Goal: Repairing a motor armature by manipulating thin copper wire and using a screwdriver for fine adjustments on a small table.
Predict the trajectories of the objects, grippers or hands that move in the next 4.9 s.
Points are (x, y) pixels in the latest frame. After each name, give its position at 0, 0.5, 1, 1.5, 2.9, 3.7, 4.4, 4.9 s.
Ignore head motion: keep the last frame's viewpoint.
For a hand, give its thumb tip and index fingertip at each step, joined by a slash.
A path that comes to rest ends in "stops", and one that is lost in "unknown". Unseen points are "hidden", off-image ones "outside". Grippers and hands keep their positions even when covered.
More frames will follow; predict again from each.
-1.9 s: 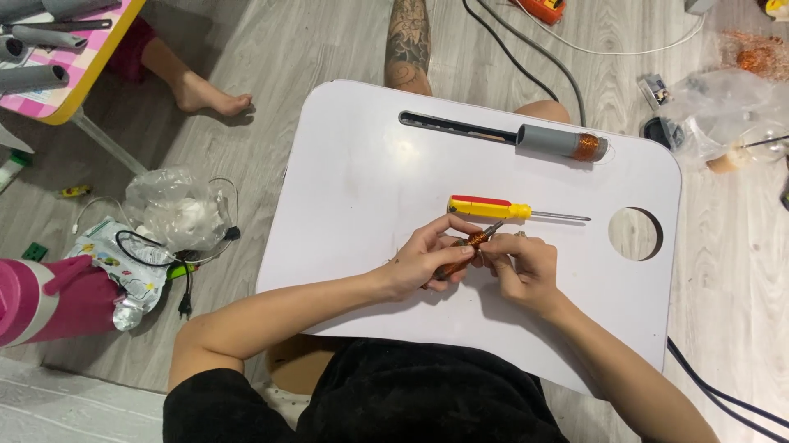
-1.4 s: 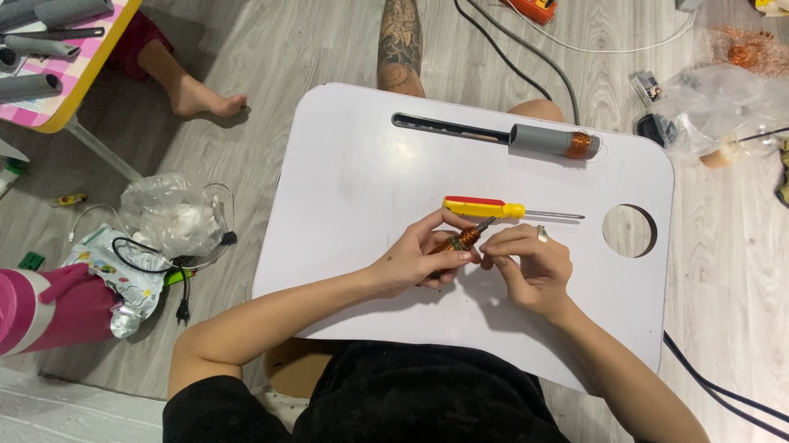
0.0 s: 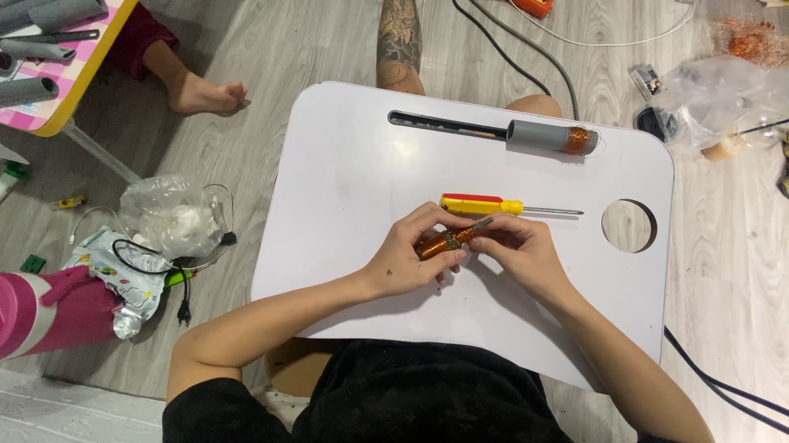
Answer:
left hand: (461, 251)/(470, 222) (458, 242)/(470, 219) (460, 247)/(470, 220) (462, 249)/(467, 220) (459, 233)/(454, 220) (460, 234)/(460, 221) (457, 235)/(455, 225) (454, 236)/(451, 225)
right hand: (469, 245)/(469, 229) (473, 242)/(468, 234) (475, 242)/(470, 236) (472, 239)/(468, 235) (464, 238)/(460, 234) (467, 237)/(464, 242) (463, 241)/(463, 245) (466, 234)/(461, 238)

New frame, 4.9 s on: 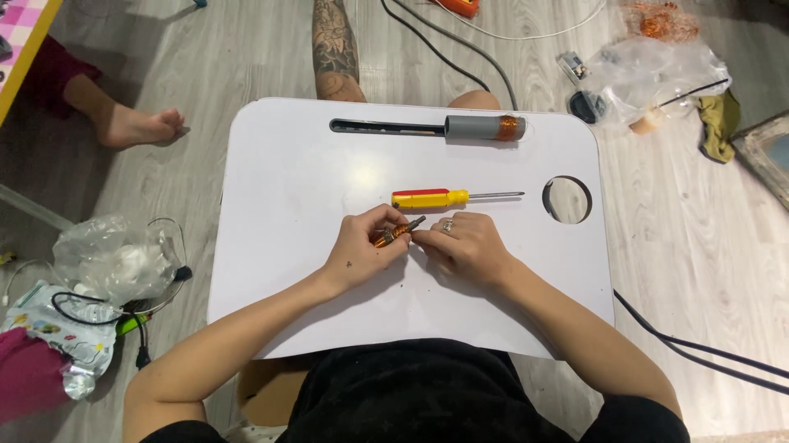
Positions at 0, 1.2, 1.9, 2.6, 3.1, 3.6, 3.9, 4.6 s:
right hand: (419, 232)/(415, 237) (418, 238)/(422, 249) (415, 241)/(415, 251) (425, 235)/(419, 235) (422, 235)/(423, 234) (423, 236)/(424, 238) (423, 239)/(422, 239) (429, 240)/(430, 244)

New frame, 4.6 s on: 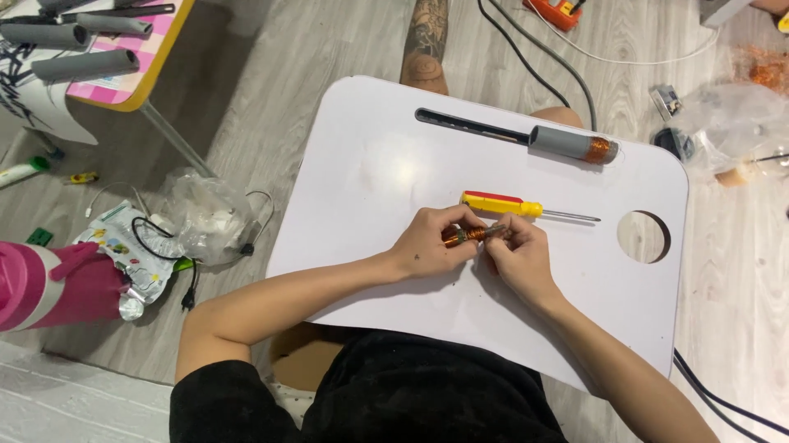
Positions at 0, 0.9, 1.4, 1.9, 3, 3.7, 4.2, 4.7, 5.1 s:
copper-wound motor armature: (464, 236) (456, 230) (454, 228) (454, 227) (450, 243) (451, 247) (451, 251) (447, 246) (433, 193)
left hand: (475, 244)/(481, 228) (470, 244)/(474, 214) (480, 233)/(477, 218) (481, 242)/(476, 216) (469, 258)/(469, 244) (466, 261)/(468, 246) (468, 262)/(482, 219) (467, 262)/(473, 229) (454, 202)/(458, 170)
right hand: (490, 241)/(491, 245) (480, 237)/(478, 236) (479, 234)/(477, 234) (477, 231)/(479, 229) (473, 248)/(470, 242) (474, 249)/(473, 242) (473, 248)/(476, 256) (472, 240)/(477, 233) (509, 212)/(510, 196)

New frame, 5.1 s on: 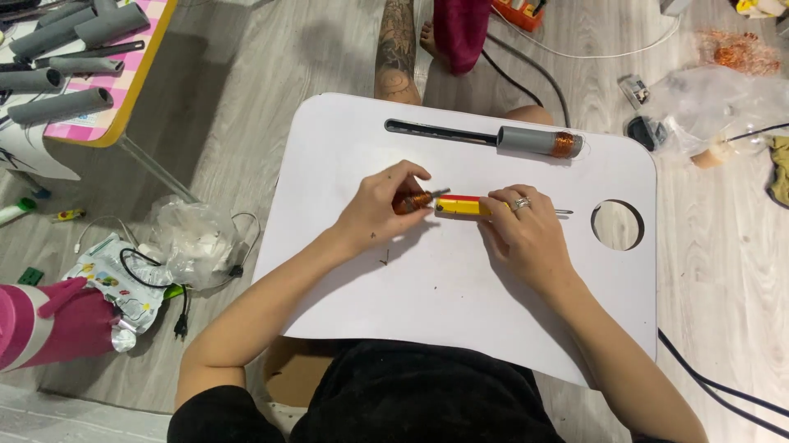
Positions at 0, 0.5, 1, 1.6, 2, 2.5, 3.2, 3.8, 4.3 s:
copper-wound motor armature: (412, 203) (400, 175) (399, 178) (403, 185) (379, 185) stops
white foil snack bag: (120, 283) (120, 283) (120, 283) (120, 283) (120, 283) (120, 283) (109, 253) (116, 246) (117, 231)
left hand: (428, 210)/(428, 179) (413, 183)/(414, 153) (413, 190)/(414, 153) (423, 194)/(429, 171) (443, 439)/outside (223, 244)/(235, 261) (130, 274)/(122, 279) (136, 257)/(128, 249) (121, 240)/(119, 239)
right hand: (482, 214)/(481, 199) (485, 214)/(477, 200) (477, 218)/(474, 199) (471, 223)/(475, 186) (473, 225)/(478, 188) (467, 225)/(470, 191) stops

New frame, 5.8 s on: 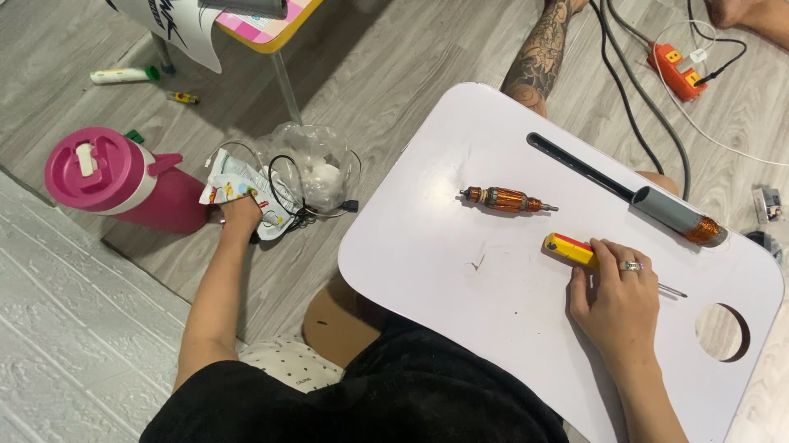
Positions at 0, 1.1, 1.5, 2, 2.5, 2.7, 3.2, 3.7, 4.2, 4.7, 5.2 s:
yellow snack chip: hidden hidden (227, 206) (264, 146) (498, 238) (599, 416) hidden hidden hidden hidden hidden
left hand: (253, 198)/(249, 189) (229, 203)/(227, 201) (214, 219)/(209, 218) (264, 169)/(272, 151) (485, 268)/(506, 249) (576, 423)/(605, 419) outside outside outside outside (614, 428)/outside
right hand: (580, 271)/(595, 241) (582, 269)/(598, 239) (582, 270)/(597, 239) (583, 272)/(598, 241) (581, 262)/(595, 232) (591, 265)/(609, 233) (595, 268)/(611, 234) (592, 270)/(607, 238) (593, 268)/(608, 236) (590, 269)/(605, 237) (587, 266)/(602, 233)

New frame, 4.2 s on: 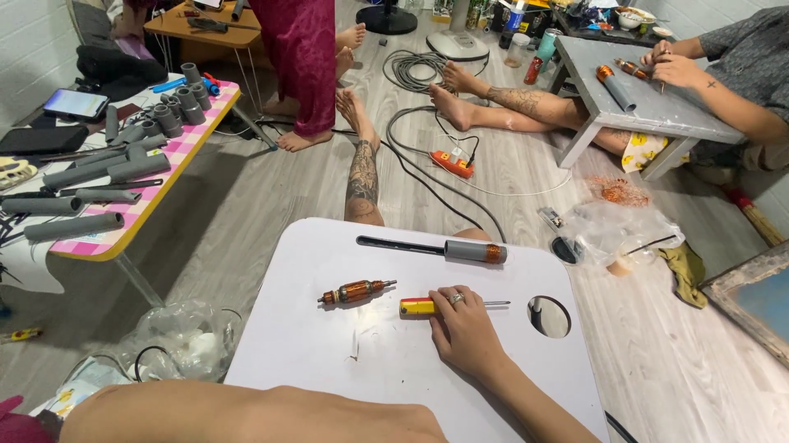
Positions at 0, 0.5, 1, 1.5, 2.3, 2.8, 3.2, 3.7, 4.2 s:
left hand: outside outside (338, 434)/(432, 407) (148, 317)/(152, 282) (258, 312)/(260, 302) (243, 297)/(247, 309) (232, 279)/(266, 303) (169, 255)/(189, 267) (263, 243)/(259, 236)

